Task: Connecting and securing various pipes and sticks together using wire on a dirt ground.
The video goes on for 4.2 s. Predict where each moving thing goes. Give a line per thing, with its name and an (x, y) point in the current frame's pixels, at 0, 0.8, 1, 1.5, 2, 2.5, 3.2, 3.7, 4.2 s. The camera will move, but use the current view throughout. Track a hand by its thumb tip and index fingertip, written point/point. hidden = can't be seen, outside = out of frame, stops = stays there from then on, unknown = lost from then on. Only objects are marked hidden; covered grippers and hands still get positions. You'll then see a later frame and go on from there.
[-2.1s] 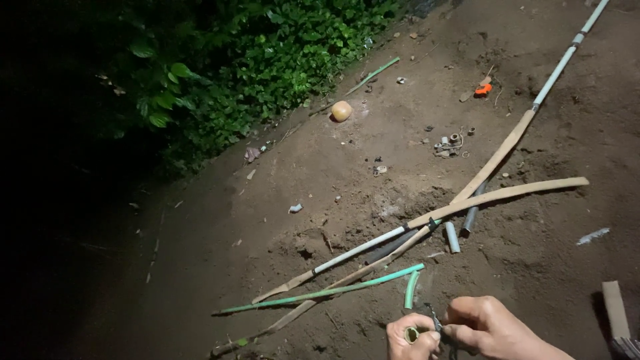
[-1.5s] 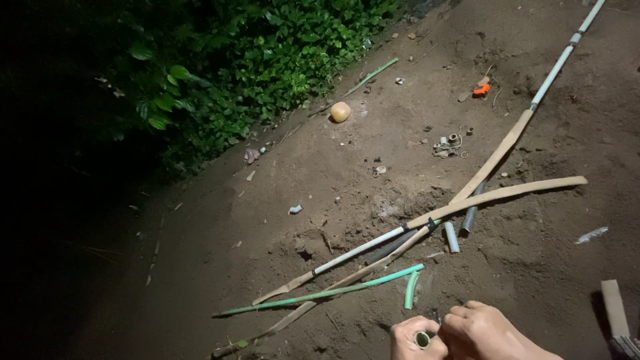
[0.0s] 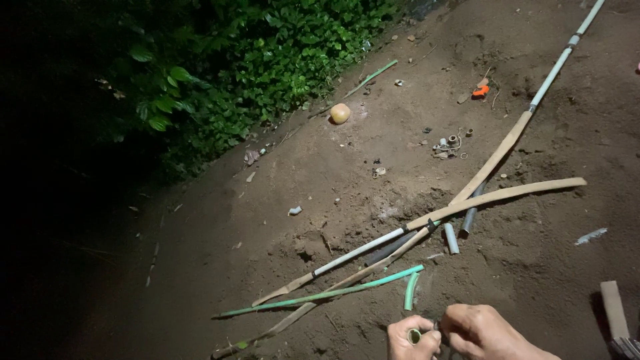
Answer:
short pale green hose piece: (414, 336) (418, 337) (418, 336) (418, 343) (413, 341) (413, 342) (408, 341) stops
black rubber strip with wire: (437, 326) (435, 324) (433, 323) (432, 319) (424, 316) (419, 315) (418, 311) (421, 325) (419, 325)
left hand: (432, 336)/(436, 333) (433, 339)/(435, 340) (426, 336)/(430, 327) (426, 325)/(433, 317) (411, 317)/(414, 312) (402, 315)/(408, 310) (404, 320)/(411, 306) (403, 314)/(405, 317) (404, 311)/(405, 318)

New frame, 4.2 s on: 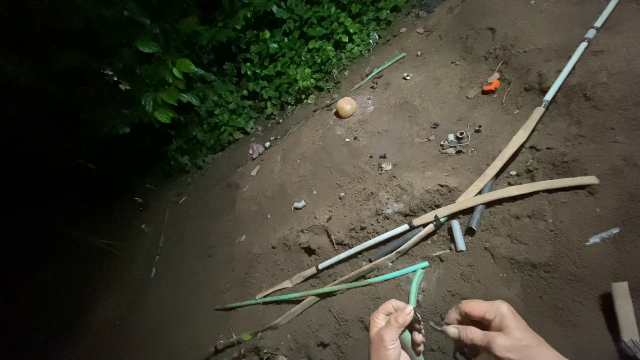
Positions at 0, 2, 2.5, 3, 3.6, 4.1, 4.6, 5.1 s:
short pale green hose piece: (408, 343) hidden (443, 347) (441, 351) outside (432, 358) hidden hidden
black rubber strip with wire: (424, 324) (429, 302) (455, 316) (457, 343) (462, 333) (462, 335) (460, 340) (456, 347)
left hand: (409, 309)/(409, 317) (417, 339)/(419, 331) (451, 324)/(456, 321) (458, 351)/(456, 354) (453, 355)/(452, 347) (452, 350)/(452, 355) (444, 350)/(446, 352) (442, 355)/(446, 355)
right hand: (453, 334)/(452, 338) (449, 319)/(449, 311) (462, 330)/(465, 332) (467, 343)/(473, 344) (475, 330)/(475, 340) (476, 324)/(471, 329) (478, 331)/(459, 309) (472, 345)/(466, 344)

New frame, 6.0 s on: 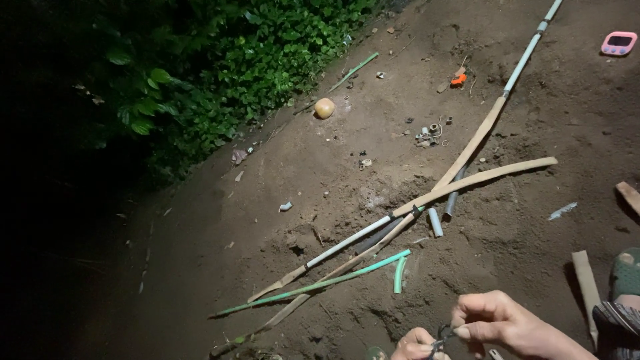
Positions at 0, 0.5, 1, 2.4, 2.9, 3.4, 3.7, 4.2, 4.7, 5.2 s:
short pale green hose piece: hidden (430, 359) (385, 338) (413, 347) (419, 352) (426, 357) (427, 359) (428, 350) (416, 346) (419, 351)
black rubber strip with wire: (442, 338) (455, 314) (456, 273) (437, 328) (439, 332) (441, 337) (442, 338) (441, 333) (440, 342) (441, 344)
left hand: (435, 351)/(436, 350) (438, 339)/(441, 337) (369, 288)/(374, 284) (428, 336)/(435, 336) (436, 344)/(439, 342) (438, 355)/(434, 356) (441, 359)/(437, 359) (435, 343)/(431, 345) (431, 346)/(434, 349) (434, 352)/(434, 356)
right hand: (464, 336)/(465, 337) (462, 281)/(454, 273) (493, 263)/(481, 254) (457, 329)/(457, 333) (450, 342)/(449, 343) (464, 356)/(457, 355) (464, 359)/outside (453, 347)/(451, 350) (452, 345)/(455, 349) (451, 351)/(450, 348)

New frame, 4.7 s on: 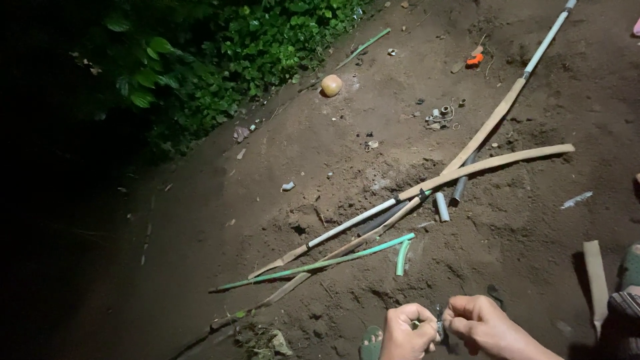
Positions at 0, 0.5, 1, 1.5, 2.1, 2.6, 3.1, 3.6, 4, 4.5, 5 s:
short pale green hose piece: (416, 326) (419, 331) (420, 335) (425, 351) (414, 337) (414, 337) (412, 338) (413, 325) (412, 329) (418, 333) (417, 331)
left hand: (431, 327)/(434, 330) (434, 333)/(433, 337) (434, 335)/(433, 338) (428, 332)/(436, 332) (436, 339)/(438, 332) (432, 337)/(438, 338) (432, 341)/(433, 340) (428, 327)/(431, 330) (425, 327)/(429, 330) (433, 335)/(433, 338) (433, 331)/(435, 336)
right hand: (451, 326)/(454, 331) (450, 332)/(449, 330) (457, 344)/(450, 335) (454, 323)/(453, 330) (450, 336)/(454, 338) (449, 334)/(453, 340) (447, 339)/(451, 343) (452, 333)/(455, 334) (453, 332)/(453, 336) (455, 340)/(456, 337) (453, 333)/(452, 329)

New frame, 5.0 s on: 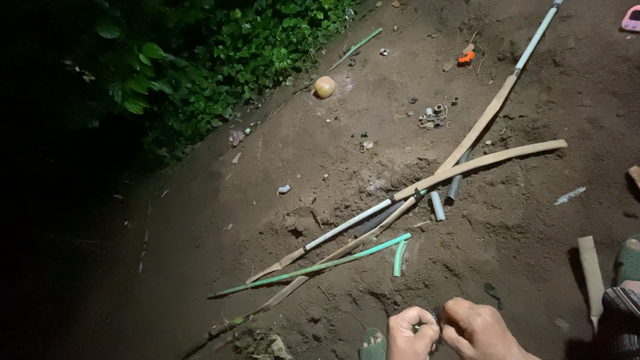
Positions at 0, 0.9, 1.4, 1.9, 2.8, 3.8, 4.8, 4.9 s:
short pale green hose piece: (416, 329) (413, 331) (419, 327) (424, 343) (418, 342) stops
black rubber strip with wire: (438, 320) (440, 319) (440, 319) (442, 315) (427, 313) (427, 295) (423, 299) (423, 294)
left hand: (432, 329)/(434, 334) (427, 331)/(433, 334) (434, 325)/(434, 327) (427, 327)/(435, 329) (415, 304)/(418, 304) (425, 306)/(422, 288) (415, 301)/(409, 280) (423, 309)/(411, 278)
right hand: (453, 330)/(451, 326) (445, 331)/(450, 333) (451, 324)/(450, 320) (456, 322)/(454, 325) (440, 330)/(444, 331) (444, 321)/(450, 331) stops

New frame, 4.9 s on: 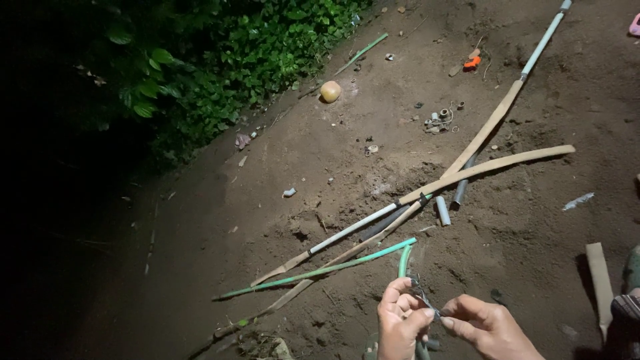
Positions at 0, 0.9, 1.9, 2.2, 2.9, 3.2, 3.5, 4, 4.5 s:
short pale green hose piece: (421, 347) (416, 330) (413, 329) (415, 328) (419, 349) (421, 344) (418, 328) stops
black rubber strip with wire: (425, 298) (429, 303) (441, 317) (443, 320) (438, 318) stops
left hand: (425, 314)/(414, 282) (431, 321)/(422, 287) (439, 331)/(436, 326) (435, 327)/(437, 328) (425, 322)/(427, 325) (430, 325)/(434, 330) stops
right hand: (448, 326)/(445, 324) (461, 333)/(458, 327) (455, 331)/(460, 329) (457, 333)/(460, 330) (457, 324)/(454, 319) (455, 335)/(458, 331) (462, 336)/(458, 334) (458, 329)/(460, 326) (454, 330)/(456, 328)

